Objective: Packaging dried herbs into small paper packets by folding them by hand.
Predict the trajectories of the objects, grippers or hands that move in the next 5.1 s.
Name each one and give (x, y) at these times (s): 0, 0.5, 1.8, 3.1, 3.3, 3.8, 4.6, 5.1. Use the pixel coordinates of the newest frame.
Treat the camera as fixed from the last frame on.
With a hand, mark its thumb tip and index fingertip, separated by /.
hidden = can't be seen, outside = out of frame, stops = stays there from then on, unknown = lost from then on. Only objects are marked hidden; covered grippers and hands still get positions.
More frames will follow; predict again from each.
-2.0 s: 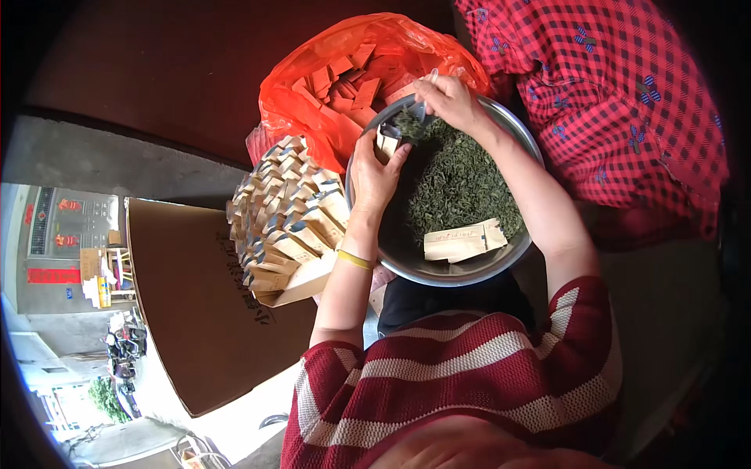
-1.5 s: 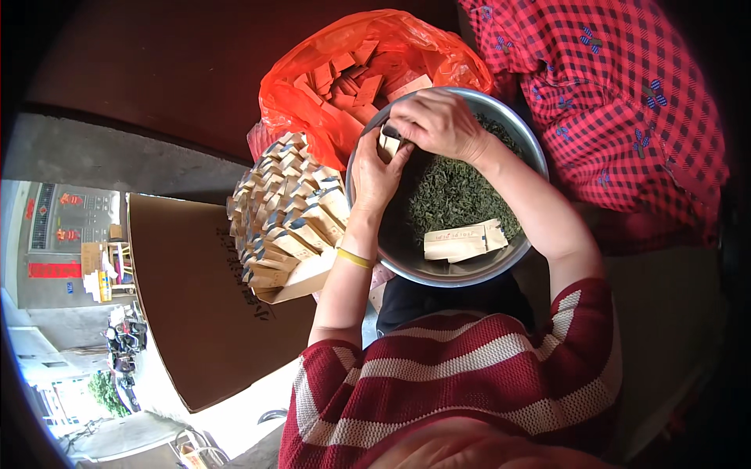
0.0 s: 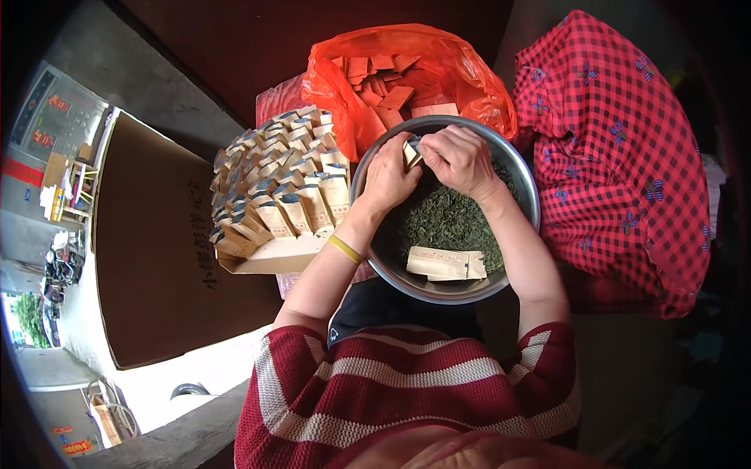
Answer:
kraft paper packet: (411, 156) (410, 152) (424, 160) (414, 157) (412, 155) (413, 174) (422, 163) (415, 164)
left hand: (417, 166)/(408, 132) (416, 164)/(409, 135) (429, 174)/(424, 164) (418, 163)/(411, 165) (413, 156)/(412, 161) (416, 163)/(408, 162) (417, 150)/(412, 146) (406, 145)/(400, 145)
right hand: (423, 146)/(428, 144) (445, 141)/(443, 133) (427, 168)/(422, 156) (427, 161)/(427, 151) (430, 160)/(434, 153) (428, 165)/(427, 156) (428, 151)/(429, 148) (420, 167)/(417, 161)

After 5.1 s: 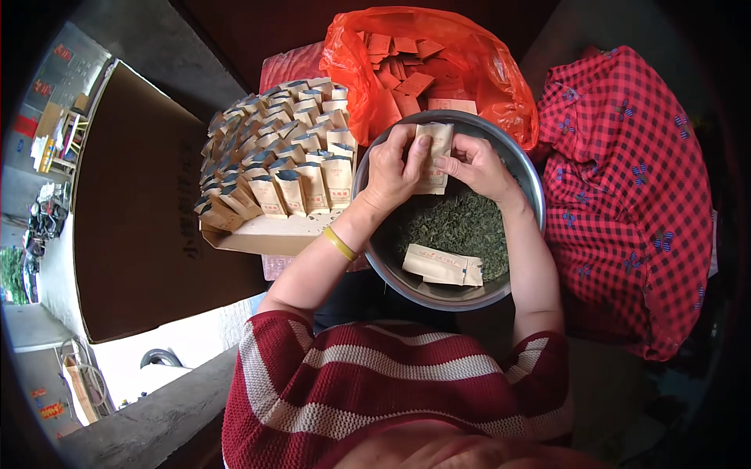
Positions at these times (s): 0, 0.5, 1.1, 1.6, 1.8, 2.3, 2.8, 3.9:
kraft paper packet: (432, 158) (436, 162) (426, 130) (437, 144) (438, 150) (437, 169) (433, 156) (254, 200)
left hand: (427, 136)/(420, 135) (430, 139)/(424, 135) (431, 136)/(430, 135) (431, 138)/(430, 132) (434, 142)/(430, 139) (438, 144)/(450, 155) (431, 141)/(434, 140) (240, 200)/(236, 193)
right hand: (437, 162)/(433, 155) (442, 150)/(446, 153) (438, 145)/(436, 137) (449, 136)/(448, 128) (450, 136)/(447, 130) (454, 141)/(440, 128) (455, 132)/(453, 130) (461, 128)/(453, 117)

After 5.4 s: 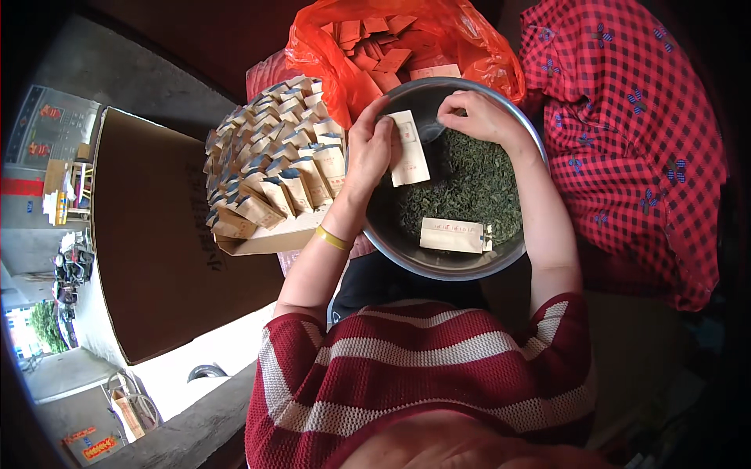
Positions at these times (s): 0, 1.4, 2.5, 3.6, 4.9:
small metal spoon: (432, 132) hidden hidden (432, 135) (435, 104)
kraft paper packet: (406, 148) (397, 115) (415, 130) (398, 131) (398, 133)
left hand: (387, 116)/(390, 99) (403, 131)/(392, 110) (432, 140)/(422, 115) (404, 144)/(388, 119) (410, 149)/(390, 116)
right hand: (443, 113)/(445, 107) (421, 113)/(407, 95) (434, 130)/(429, 117) (448, 132)/(433, 124) (449, 73)/(444, 89)

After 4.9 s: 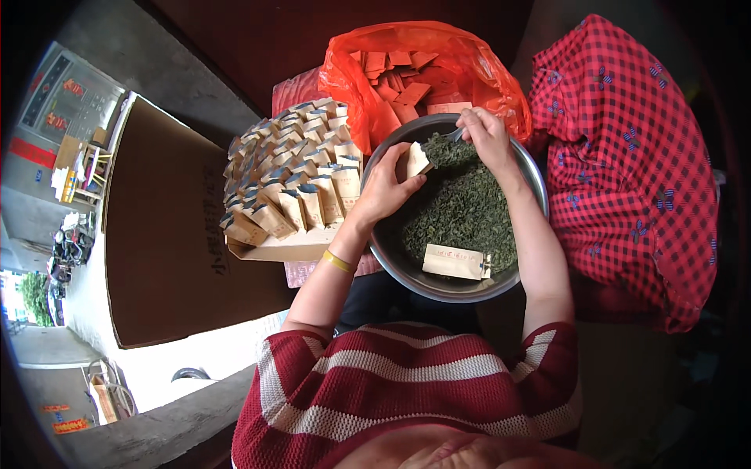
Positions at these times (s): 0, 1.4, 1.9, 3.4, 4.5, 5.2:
small metal spoon: (449, 138) (447, 145) (449, 150) (433, 151) (459, 140) (446, 139)
right hand: (465, 110)/(459, 124) (461, 120)/(464, 123) (448, 126)/(451, 139) (445, 132)/(447, 132) (466, 113)/(466, 124) (456, 127)/(463, 127)

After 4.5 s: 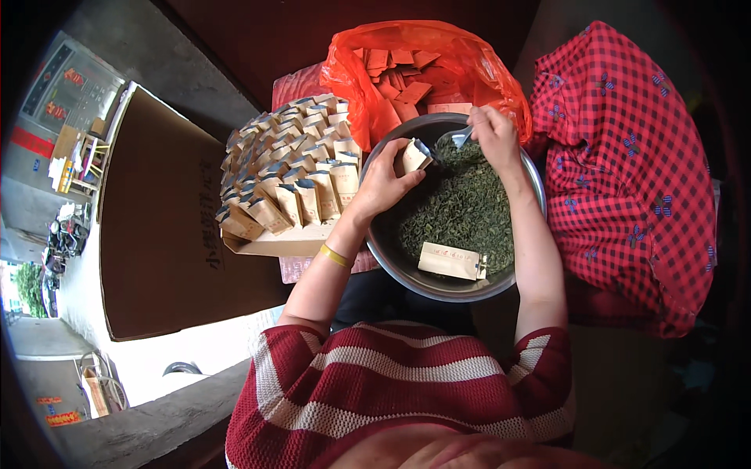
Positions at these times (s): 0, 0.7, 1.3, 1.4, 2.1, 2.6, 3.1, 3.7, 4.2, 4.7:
small metal spoon: (459, 140) (446, 138) hidden hidden hidden hidden hidden hidden hidden (438, 162)
kraft paper packet: (415, 157) (410, 161) (414, 163) (414, 162) (418, 161) (418, 169) (416, 171) (411, 183) (420, 179) (281, 190)
left hand: (422, 174)/(407, 141) (422, 176)/(407, 143) (430, 180)/(422, 154) (431, 182)/(429, 164) (430, 177)/(425, 161) (415, 160)/(417, 155) (413, 160)/(414, 152) (412, 158)/(409, 158) (415, 157)/(412, 152) (260, 189)/(260, 179)
right hand: (467, 113)/(466, 124) (456, 126)/(464, 127) (445, 164)/(442, 157) (444, 166)/(440, 157) (428, 171)/(433, 161) (434, 160)/(438, 144) (429, 160)/(432, 153) (424, 167)/(430, 161) (425, 162)/(428, 157) (444, 133)/(438, 128)

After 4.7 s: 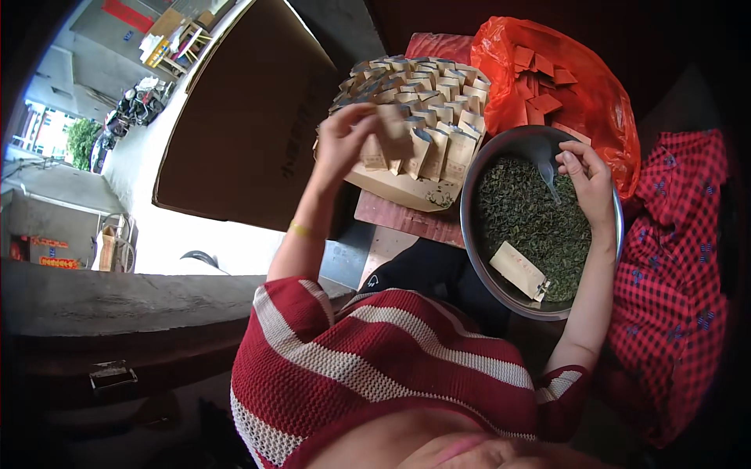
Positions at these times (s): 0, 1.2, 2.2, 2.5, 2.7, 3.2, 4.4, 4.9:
kraft paper packet: (393, 131) (373, 149) stops
kraft paper packet: (519, 271) (528, 270) (527, 164) (521, 161) (529, 157) (543, 177) (529, 158) (532, 161)
left hand: (377, 120)/(380, 111) (508, 282)/(536, 257) (526, 146)/(527, 132) (514, 136)/(518, 140) (521, 149)/(516, 136) (531, 198)/(539, 157) (522, 179)/(530, 140) (530, 182)/(529, 142)
right hand: (565, 153)/(560, 146) (544, 191)/(545, 183) (545, 179)/(543, 161) (542, 184)/(539, 155) (553, 170)/(548, 150) (550, 172)/(541, 162) (555, 160)/(546, 153) (550, 168)/(542, 161)

